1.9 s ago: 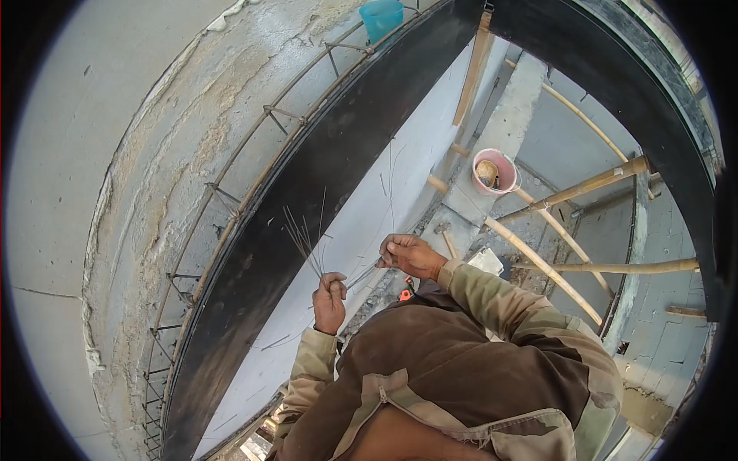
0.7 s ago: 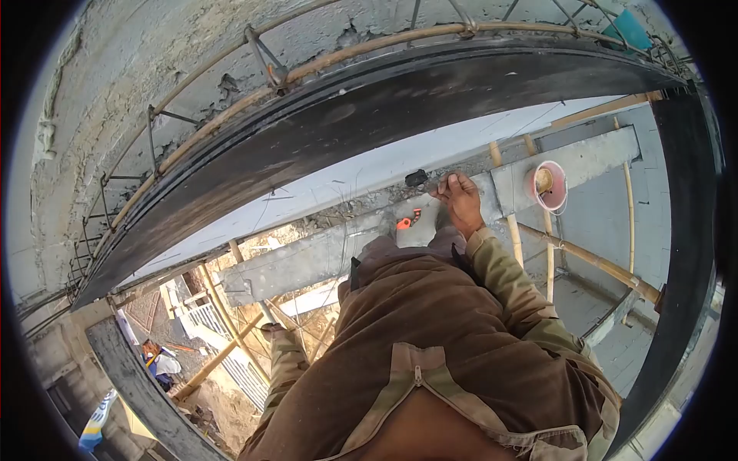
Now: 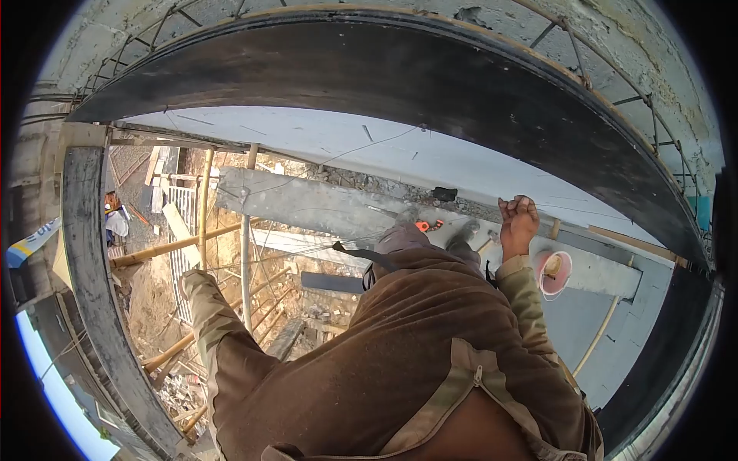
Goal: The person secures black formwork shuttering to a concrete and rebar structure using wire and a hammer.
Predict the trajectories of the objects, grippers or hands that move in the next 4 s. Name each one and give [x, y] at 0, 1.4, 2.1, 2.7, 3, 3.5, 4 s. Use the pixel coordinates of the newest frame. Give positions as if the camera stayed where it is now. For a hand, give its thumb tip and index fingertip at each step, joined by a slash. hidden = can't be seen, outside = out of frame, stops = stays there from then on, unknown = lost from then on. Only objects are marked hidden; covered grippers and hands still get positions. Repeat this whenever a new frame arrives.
bundle of thin tie wires: [271, 247] [279, 240] [288, 258] [269, 260] [280, 247] [204, 291] [172, 293]
single strand of tie wire: [473, 207] [377, 204] [429, 213] [420, 207] hidden hidden hidden
left hand: [172, 262]/[180, 257] [197, 210]/[198, 210] [204, 267]/[203, 270] [199, 273]/[200, 269] [221, 245]/[224, 244] [134, 316]/[134, 305] [112, 316]/[115, 307]
right hand: [524, 198]/[516, 200] [422, 193]/[411, 200] [469, 191]/[462, 200] [468, 182]/[463, 195] [509, 192]/[503, 201] [534, 212]/[525, 212] [475, 214]/[468, 216]

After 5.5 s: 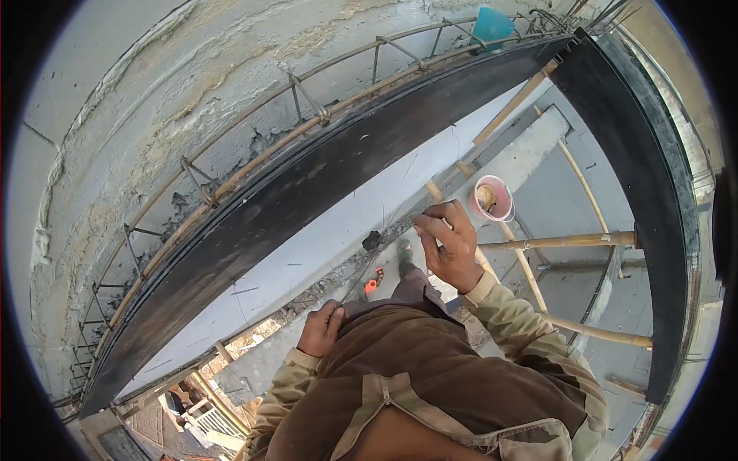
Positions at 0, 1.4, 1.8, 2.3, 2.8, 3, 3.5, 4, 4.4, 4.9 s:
bundle of thin tie wires: [352, 290] hidden [284, 295] [535, 151] [529, 146] [521, 155] [508, 138] stops
single strand of tie wire: [398, 219] hidden hidden [529, 96] [529, 92] [524, 98] [521, 97] stops
left hand: [341, 309]/[342, 313] [306, 338]/[309, 344] [331, 321]/[335, 331] [521, 132]/[533, 120] [516, 117]/[519, 110] [503, 114]/[506, 105] [487, 116]/[494, 106] stops
right hand: [426, 225]/[421, 217] [581, 138]/[581, 138] [564, 131]/[567, 132] [552, 84]/[547, 79] [546, 76]/[548, 75] [545, 76]/[547, 77] [541, 76]/[541, 77] stops

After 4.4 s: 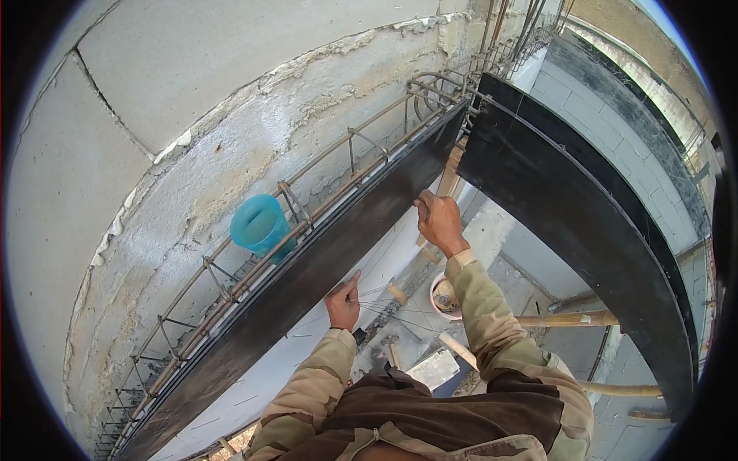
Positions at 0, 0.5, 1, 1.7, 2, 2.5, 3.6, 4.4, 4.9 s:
bundle of thin tie wires: [390, 311] [393, 304] [410, 319] [381, 376] [417, 374] [458, 448] hidden [654, 269] [651, 271]
single strand of tie wire: [392, 240] [391, 241] [396, 257] [397, 266] stops
left hand: [353, 283]/[358, 271] [359, 285]/[363, 272] [383, 295]/[387, 282] [379, 364]/[386, 351] [410, 359]/[403, 358] [458, 450]/[463, 440] unknown
right hand: [416, 204]/[420, 203] [415, 205]/[420, 206] [408, 212]/[403, 219] [431, 323]/[426, 325] [461, 401]/[459, 399] outside/[478, 437] unknown

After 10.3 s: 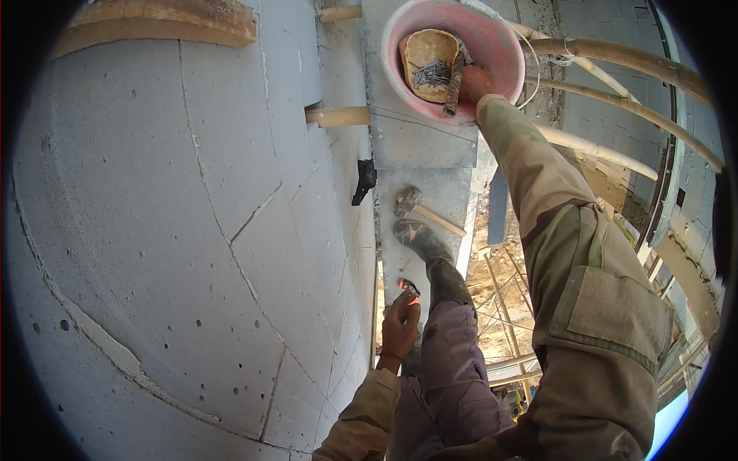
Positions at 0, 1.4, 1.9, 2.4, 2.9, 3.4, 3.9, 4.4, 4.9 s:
claw hammer: [454, 83] [454, 83] [454, 83] [454, 83] [454, 83] [463, 72] [482, 53] [536, 291] hidden
handful of steel nails: hidden [486, 77] [419, 223] [399, 243] [391, 232] [364, 276] [384, 365] [384, 444] outside
left hand: [416, 306]/[410, 291] [415, 302]/[411, 288] [421, 220]/[455, 203] [383, 216]/[399, 228] [404, 219]/[406, 192] [375, 264]/[395, 268] [395, 358]/[406, 356] [392, 442]/[409, 438] outside
right hand: [451, 85]/[458, 81] [495, 76]/[498, 79] [443, 244]/[445, 233] [441, 286]/[431, 267] [473, 246]/[471, 243] [475, 111]/[483, 108] [511, 107]/[508, 123] outside unknown

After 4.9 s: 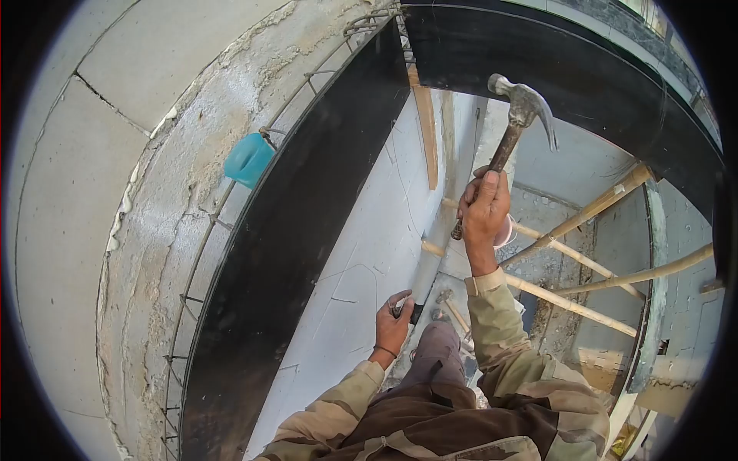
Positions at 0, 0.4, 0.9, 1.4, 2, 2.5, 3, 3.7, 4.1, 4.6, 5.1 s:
single strand of tie wire: [401, 187] [393, 172] [390, 197] [392, 209] [390, 217] [326, 160] outside outside outside outside outside
claw hammer: [507, 141] [415, 151] [421, 150] [464, 164] [414, 157] [445, 156] outside outside outside outside outside
handful of steel nails: [395, 310] [391, 281] [386, 250] [384, 284] [370, 318] [296, 263] outside outside outside outside outside
left hand: [412, 298]/[411, 293] [420, 217]/[414, 207] [393, 241]/[402, 246] [394, 275]/[405, 282] [385, 304]/[394, 306] [286, 247]/[284, 233] outside outside outside outside outside
right hand: [486, 174]/[470, 179] [420, 167]/[413, 178] [417, 170]/[410, 187] [438, 170]/[426, 184] [412, 172]/[408, 190] [439, 176]/[443, 192] outside outside outside outside outside

